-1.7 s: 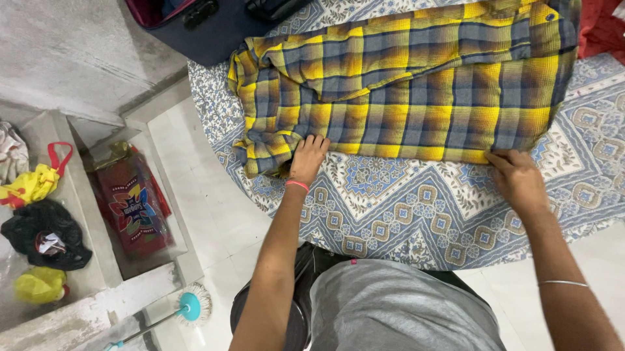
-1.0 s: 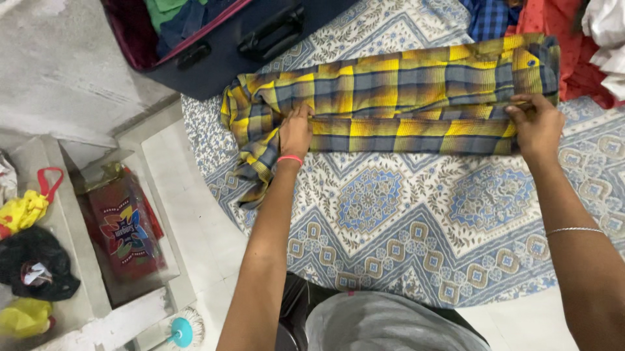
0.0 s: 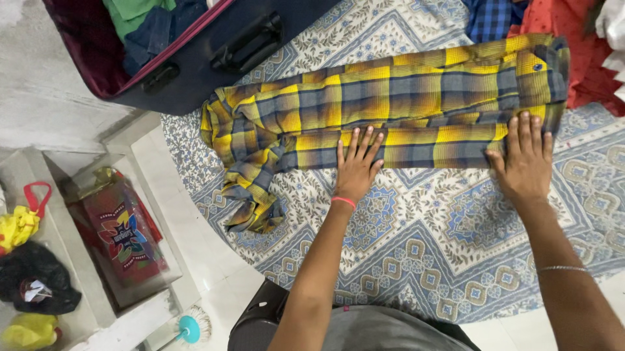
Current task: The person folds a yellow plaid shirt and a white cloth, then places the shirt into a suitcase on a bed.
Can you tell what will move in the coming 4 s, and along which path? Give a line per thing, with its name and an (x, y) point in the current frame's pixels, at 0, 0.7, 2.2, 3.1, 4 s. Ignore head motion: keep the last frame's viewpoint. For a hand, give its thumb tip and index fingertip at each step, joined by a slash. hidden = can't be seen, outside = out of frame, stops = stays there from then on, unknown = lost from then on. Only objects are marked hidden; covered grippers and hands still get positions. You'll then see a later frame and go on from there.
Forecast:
yellow and grey plaid shirt: (391, 112) (369, 115) (332, 117) (365, 118) (366, 114)
left hand: (384, 160)/(382, 134) (272, 200)/(232, 184) (279, 139)/(270, 123) (307, 142)/(303, 122) (310, 136)/(299, 128)
right hand: (483, 147)/(508, 115) (305, 203)/(305, 177) (269, 83)/(278, 66) (377, 84)/(392, 57) (442, 96)/(427, 77)

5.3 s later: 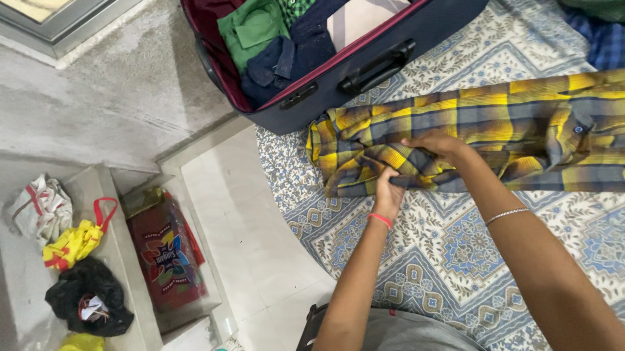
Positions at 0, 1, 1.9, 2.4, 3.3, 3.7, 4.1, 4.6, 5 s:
yellow and grey plaid shirt: (483, 137) (474, 137) (503, 125) (496, 130) (490, 133) (501, 125) (494, 133) (479, 134) (451, 141)
left hand: (395, 171)/(394, 169) (361, 171)/(372, 170) (384, 165)/(389, 160) (379, 172)/(376, 170) (342, 172)/(324, 186) (457, 131)/(445, 103) (446, 136)/(436, 112) (327, 159)/(300, 165) (334, 167)/(330, 157)
right hand: (401, 143)/(413, 143) (412, 121)/(417, 112) (622, 138)/(589, 120) outside/(620, 95) (436, 153)/(447, 126) (485, 123)/(504, 96) (515, 132)/(533, 100) (394, 152)/(397, 125) (357, 139)/(360, 122)

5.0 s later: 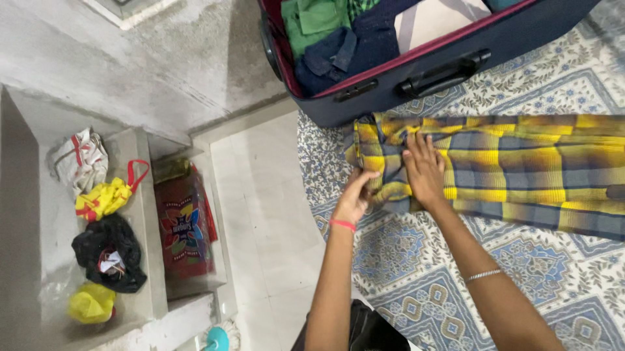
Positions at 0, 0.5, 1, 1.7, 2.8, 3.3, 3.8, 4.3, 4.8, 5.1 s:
yellow and grey plaid shirt: (508, 171) (499, 179) (587, 161) (585, 171) (568, 184) (568, 181) (571, 185) (561, 183) (557, 190) (551, 186)
left hand: (376, 174)/(373, 163) (407, 172)/(400, 151) outside (548, 191)/(539, 163) (467, 228)/(438, 205) (464, 246)/(465, 237) (459, 249)/(460, 237) (463, 139)/(457, 128) (471, 142)/(453, 149) (452, 147)/(443, 145)
right hand: (406, 151)/(410, 134) (419, 155)/(411, 146) outside/(615, 140) outside outside outside outside (612, 120)/(605, 112) (597, 129)/(598, 126) (606, 115)/(606, 113)

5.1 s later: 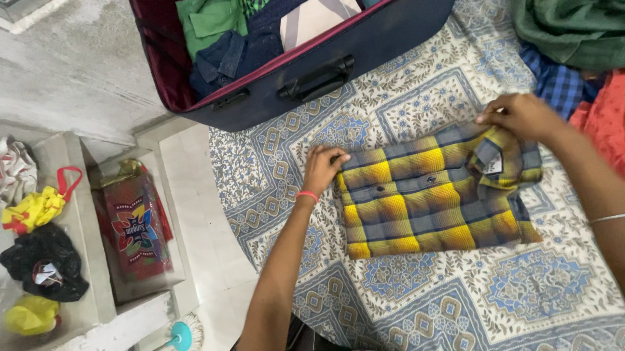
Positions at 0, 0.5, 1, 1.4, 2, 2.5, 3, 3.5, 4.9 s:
yellow and grey plaid shirt: (437, 192) (440, 195) (429, 194) (433, 191) (430, 191) (441, 188) (435, 195) (422, 197) (460, 156)
left hand: (350, 160)/(346, 158) (381, 141)/(377, 143) (417, 135)/(414, 136) (436, 116)/(414, 138) (458, 125)/(450, 121) (384, 144)/(380, 147) (372, 146)/(365, 148) (380, 178)/(372, 154) (412, 85)/(417, 81)
right hand: (480, 125)/(485, 121) (473, 137)/(484, 128) (405, 196)/(418, 167) (408, 194)/(418, 166) (418, 190)/(429, 163) (405, 189)/(420, 162) (377, 211)/(384, 182) (447, 251)/(471, 251) (553, 189)/(549, 176)

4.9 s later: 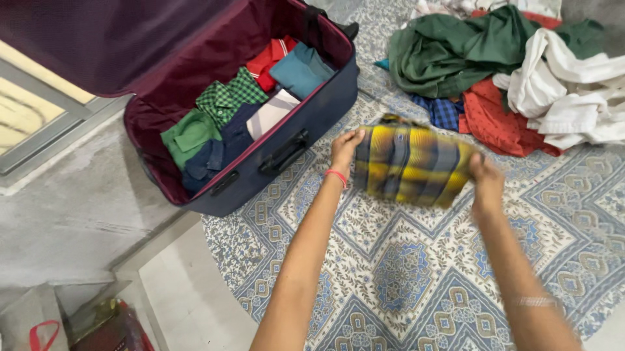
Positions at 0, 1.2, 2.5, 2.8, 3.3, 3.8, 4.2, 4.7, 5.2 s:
yellow and grey plaid shirt: (412, 164) (418, 244) (419, 229) (419, 226) (421, 234) (423, 238) (416, 225) (271, 116) (249, 112)
left hand: (362, 134)/(363, 132) (403, 253)/(393, 227) (382, 197)/(384, 191) (379, 192)/(372, 182) (388, 242)/(373, 223) (375, 229)/(368, 229) (363, 219)/(355, 215) (234, 139)/(241, 125) (237, 136)/(244, 137)
right hand: (472, 156)/(466, 153) (415, 234)/(432, 212) (424, 201)/(423, 195) (423, 200)/(434, 184) (439, 222)/(452, 206) (445, 240)/(462, 234) (441, 221)/(438, 219) (337, 107)/(340, 102) (301, 113)/(305, 106)

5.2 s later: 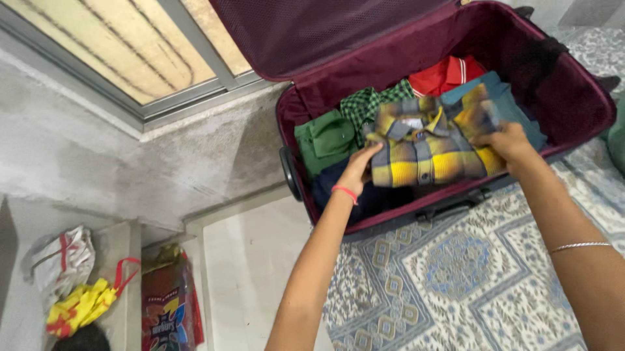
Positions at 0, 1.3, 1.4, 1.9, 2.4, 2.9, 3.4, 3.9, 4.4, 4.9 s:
yellow and grey plaid shirt: (435, 141) (436, 94) (436, 90) (450, 74) stops
left hand: (379, 146)/(382, 146) (403, 121)/(392, 115) (394, 118)/(371, 110) (447, 127)/(442, 95) (444, 121)/(440, 92) (450, 136)/(456, 98) (496, 220)/(512, 183) outside outside outside
right hand: (472, 140)/(480, 130) (476, 78)/(485, 60) (471, 77)/(482, 59) (441, 98)/(454, 81) (445, 107)/(460, 88) (452, 127)/(469, 97) (492, 206)/(522, 167) outside outside outside

